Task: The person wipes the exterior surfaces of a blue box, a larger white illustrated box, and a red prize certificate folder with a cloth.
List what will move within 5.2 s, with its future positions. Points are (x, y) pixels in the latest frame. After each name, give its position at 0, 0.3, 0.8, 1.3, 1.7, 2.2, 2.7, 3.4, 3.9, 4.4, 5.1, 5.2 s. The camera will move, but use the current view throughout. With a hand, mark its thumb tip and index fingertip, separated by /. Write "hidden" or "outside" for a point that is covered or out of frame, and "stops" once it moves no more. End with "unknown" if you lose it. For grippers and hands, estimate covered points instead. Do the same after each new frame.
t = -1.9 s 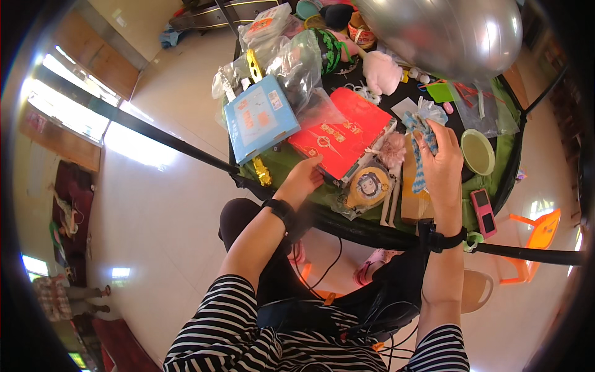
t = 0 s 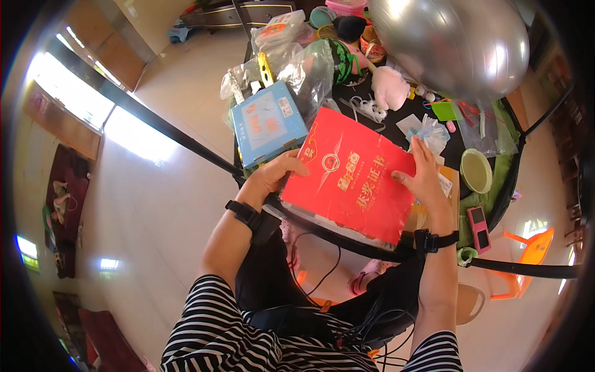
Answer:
red prize certificate folder: (351, 177) (337, 185) (346, 152) (409, 130) (406, 143) (428, 134) (406, 142) (412, 138) stops
white and teal illustrated box: (335, 226) (326, 240) (315, 178) (323, 153) (317, 148) (303, 135) (302, 127) (300, 124) (309, 129) (334, 139) (342, 143) (333, 130)
blue-grey striped cloth: hidden hidden hidden (410, 187) (410, 187) (410, 187) (410, 187) (410, 187) (411, 183) (368, 150) (361, 153) (321, 186)
left hand: (305, 169)/(318, 156) (294, 164)/(307, 156) (289, 136)/(306, 134) (288, 143)/(295, 135) (279, 134)/(288, 128) (261, 134)/(272, 123) (265, 139)/(268, 125) (262, 136)/(268, 130) (268, 135)/(275, 127) (309, 152)/(313, 136) (315, 154)/(320, 138) (304, 149)/(312, 133)
right hand: (392, 172)/(413, 138) (382, 188)/(389, 168) (391, 158)/(387, 157) (436, 144)/(432, 145) (433, 146)/(430, 146) (452, 145)/(443, 144) (421, 152)/(420, 150) (443, 157)/(445, 153) (415, 185)/(423, 174) (374, 160)/(381, 146) (372, 161)/(382, 147) (335, 188)/(339, 169)

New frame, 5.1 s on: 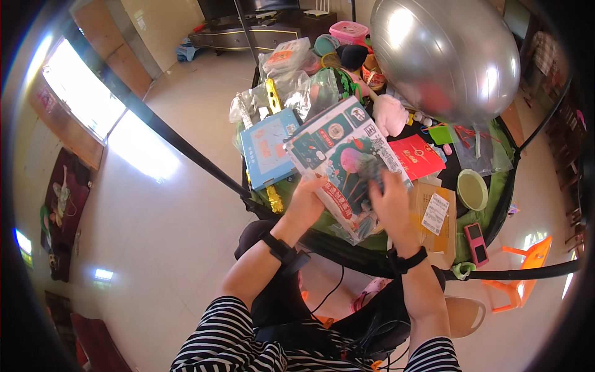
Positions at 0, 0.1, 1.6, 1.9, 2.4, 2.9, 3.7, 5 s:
white and teal illustrated box: (347, 167) (339, 155) (356, 185) (363, 192) (362, 193) (364, 197) (364, 198) (359, 207)
blue-grey striped cloth: (370, 173) (335, 201) (318, 206) (367, 194) (310, 210) (354, 178) (384, 165) (385, 171)
left hand: (323, 177)/(327, 162) (313, 173)/(320, 158) (336, 179)/(338, 171) (346, 201)/(343, 180) (347, 209)/(346, 189) (348, 218)/(349, 210) (345, 224)/(353, 200) (339, 211)/(346, 186)
right hand: (374, 183)/(383, 171) (340, 208)/(344, 191) (356, 198)/(356, 177) (388, 177)/(396, 172) (359, 183)/(364, 166) (380, 169)/(387, 157) (374, 171)/(384, 150) (380, 167)/(390, 156)

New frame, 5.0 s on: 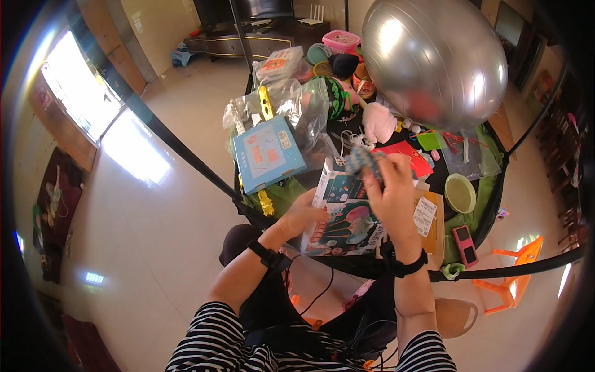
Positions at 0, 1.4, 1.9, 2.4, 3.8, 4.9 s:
white and teal illustrated box: (349, 209) (322, 177) (308, 162) (298, 148) (334, 152) (345, 165)
blue-grey striped cloth: (363, 162) (376, 172) (396, 168) (349, 194) (405, 183) (409, 170)
left hand: (329, 213)/(336, 190) (271, 162)/(298, 161) (259, 160)/(276, 152) (257, 160)/(270, 154) (285, 173)/(297, 165) (293, 171)/(309, 163)
right hand: (368, 170)/(377, 160) (388, 194)/(379, 171) (399, 176)/(400, 162) (351, 203)/(351, 183) (408, 165)/(405, 162) (398, 171)/(412, 156)

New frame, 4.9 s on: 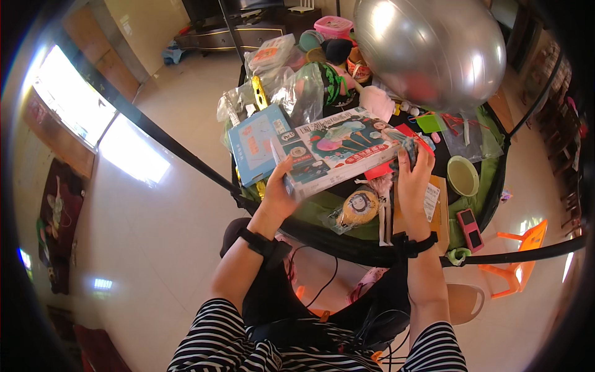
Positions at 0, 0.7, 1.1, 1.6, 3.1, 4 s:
white and teal illustrated box: (342, 151) (344, 146) (344, 146) (355, 163) (366, 144) (358, 141)
blue-grey striped cloth: (409, 153) (317, 183) (355, 169) (398, 149) (436, 151) (428, 157)
left hand: (289, 160)/(305, 151) (295, 156)/(312, 155) (305, 179)/(318, 159) (298, 189)/(316, 164) (288, 159)/(301, 155) (294, 163)/(303, 160)
right hand: (397, 155)/(411, 139) (318, 219)/(301, 198) (354, 181)/(360, 152) (393, 163)/(399, 134) (428, 150)/(434, 140) (421, 156)/(426, 148)

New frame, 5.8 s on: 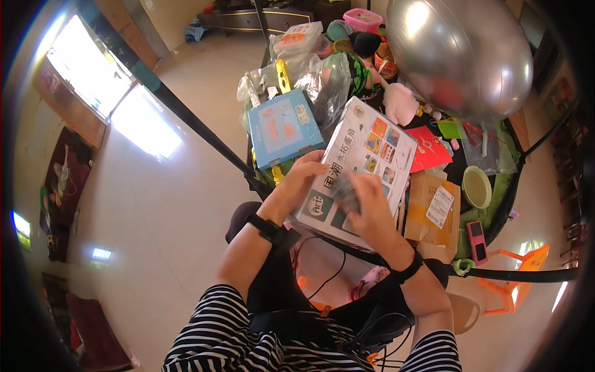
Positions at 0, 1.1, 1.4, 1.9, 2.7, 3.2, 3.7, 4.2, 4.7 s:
white and teal illustrated box: (358, 174) (373, 170) (372, 170) (373, 165) (390, 185) (369, 166) (370, 176) (375, 178) (348, 147)
blue-grey striped cloth: (345, 193) (444, 164) (442, 164) (438, 161) (355, 166) (419, 151) (392, 158) (466, 163) (440, 158)
left hand: (322, 169)/(335, 155) (296, 143)/(324, 143) (319, 159)/(326, 144) (326, 175)/(330, 146) (347, 196)/(350, 159) (342, 193)/(339, 156) (343, 200)/(344, 168) (309, 183)/(319, 155) (286, 147)/(299, 136)
right hand: (349, 202)/(358, 171) (445, 150)/(439, 150) (443, 152)/(437, 153) (434, 151)/(444, 153) (363, 174)/(365, 149) (424, 152)/(428, 142) (397, 160)/(405, 150) (472, 152)/(464, 146) (445, 156)/(442, 141)

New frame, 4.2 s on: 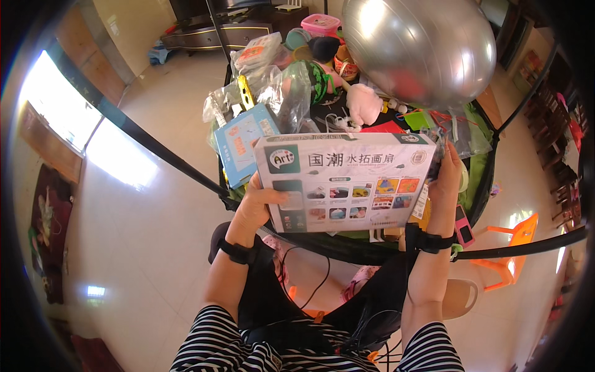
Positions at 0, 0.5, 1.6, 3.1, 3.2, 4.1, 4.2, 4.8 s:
white and teal illustrated box: (346, 182) (316, 156) (323, 149) (326, 152) (325, 155) (343, 177) (346, 181) (357, 190)
blue-grey striped cloth: (437, 153) (409, 153) (353, 163) (363, 161) (392, 151) (377, 154) (400, 150) (332, 162)
left hand: (282, 197)/(289, 168) (255, 164)/(267, 152) (264, 156)/(281, 151) (278, 164)/(285, 154) (279, 166)/(286, 155) (295, 172)/(300, 161) (299, 176)/(301, 163) (323, 196)/(315, 166)
right hand: (442, 142)/(433, 137) (413, 151)/(408, 136) (351, 181)/(355, 161) (370, 163)/(374, 150) (396, 150)/(403, 140) (382, 161)/(388, 144) (401, 153)/(409, 140) (335, 178)/(335, 154)

